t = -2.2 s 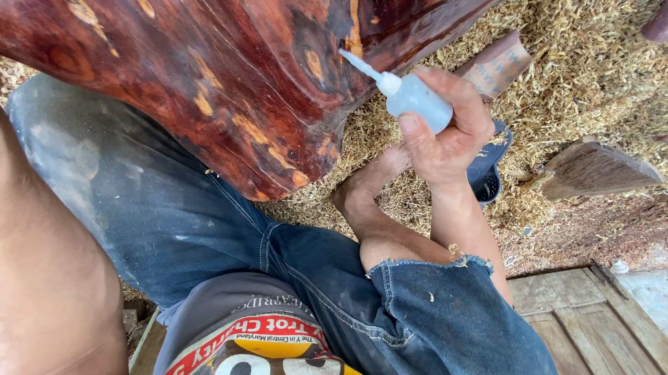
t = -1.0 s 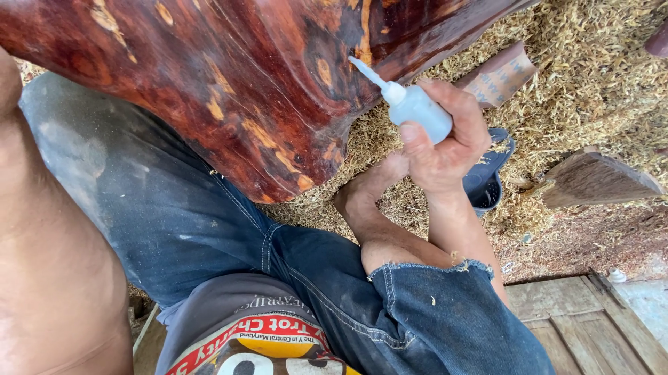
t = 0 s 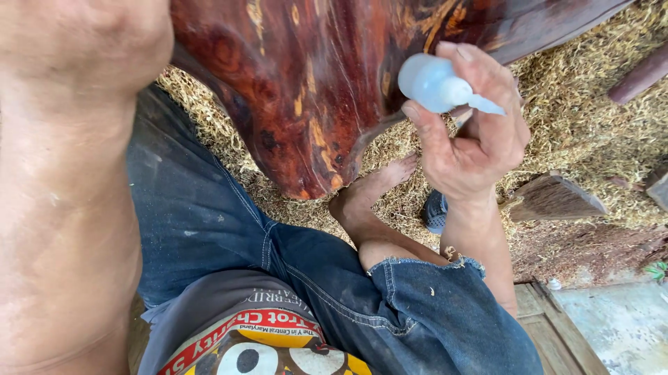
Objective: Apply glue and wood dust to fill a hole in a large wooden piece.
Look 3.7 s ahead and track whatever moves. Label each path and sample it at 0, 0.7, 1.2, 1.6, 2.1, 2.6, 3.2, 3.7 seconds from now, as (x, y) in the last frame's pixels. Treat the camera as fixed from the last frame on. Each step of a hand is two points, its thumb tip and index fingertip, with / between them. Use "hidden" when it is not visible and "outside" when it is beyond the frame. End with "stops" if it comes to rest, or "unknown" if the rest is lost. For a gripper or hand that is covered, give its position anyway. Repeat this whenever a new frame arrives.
small translucent glue bottle: (432, 82) (485, 125) (600, 12) outside outside outside (543, 142) (517, 114)
large glossy reddish wooden piece: (339, 52) (342, 25) outside outside outside outside outside (382, 24)
left hand: (31, 65)/(31, 65) outside outside outside unknown
right hand: (404, 106)/(462, 53) (471, 139)/(527, 103) (579, 47)/outside outside outside outside (504, 164)/(562, 128) (485, 124)/(552, 76)

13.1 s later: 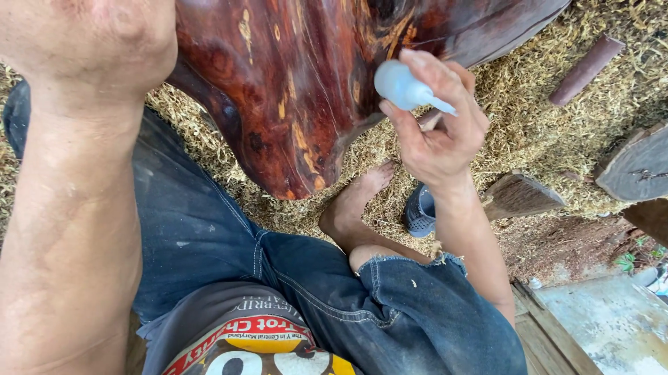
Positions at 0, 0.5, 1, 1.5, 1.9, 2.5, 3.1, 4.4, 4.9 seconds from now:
small translucent glue bottle: (401, 84) (461, 116) outside outside (564, 44) outside outside outside outside
right hand: (382, 99)/(417, 64) (450, 134)/(478, 92) outside outside (587, 82)/(579, 30) outside outside outside outside

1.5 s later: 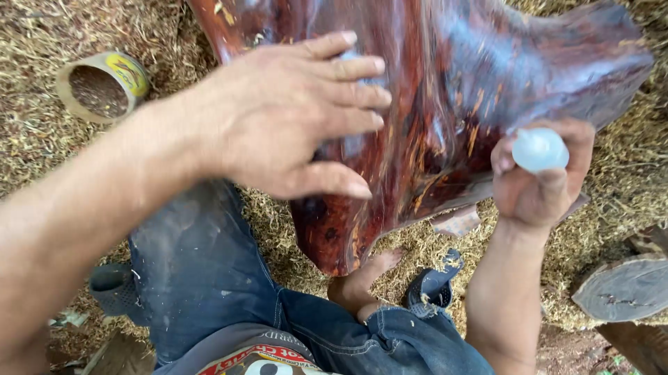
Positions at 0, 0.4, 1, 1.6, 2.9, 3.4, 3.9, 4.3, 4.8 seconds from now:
small translucent glue bottle: (540, 150) (526, 199) (511, 150) (457, 55) (458, 48) (458, 29) (463, 52) (457, 72) (453, 57)
large glossy reddish wooden piece: (407, 94) (396, 100) (383, 58) (347, 86) stops
left hand: (351, 188)/(374, 105) (348, 111)/(391, 44) (304, 195)/(329, 130) (173, 157)/(152, 122) (184, 152)/(165, 116) (184, 152)/(166, 116) (184, 150)/(165, 115) (184, 148)/(164, 112) (194, 144)/(161, 117)
right hand: (552, 176)/(551, 137) (540, 222)/(534, 193) (519, 184)/(520, 149) (438, 64)/(449, 46) (428, 64)/(464, 33) (425, 46)/(464, 17) (435, 67)/(467, 32) (431, 86)/(458, 51) (425, 92)/(456, 39)

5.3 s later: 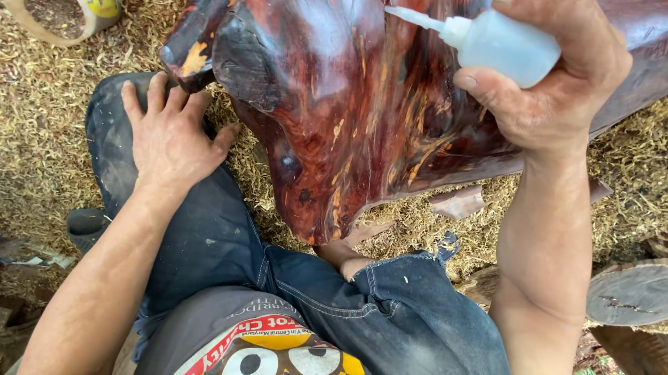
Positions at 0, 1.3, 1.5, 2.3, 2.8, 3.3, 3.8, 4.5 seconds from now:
small translucent glue bottle: (506, 48) (500, 73) (493, 96) (492, 90) (487, 105) (485, 121) (487, 119) (498, 76)
left hand: (234, 130)/(203, 95) (232, 128)/(206, 97) (231, 128)/(206, 98) (226, 132)/(207, 100) (219, 135)/(202, 106) stops
right hand: (465, 83)/(512, 18) (459, 113)/(495, 55) (454, 120)/(490, 61) (461, 125)/(487, 68) (451, 138)/(484, 79) (452, 146)/(480, 91) (454, 144)/(482, 88) (456, 110)/(499, 57)

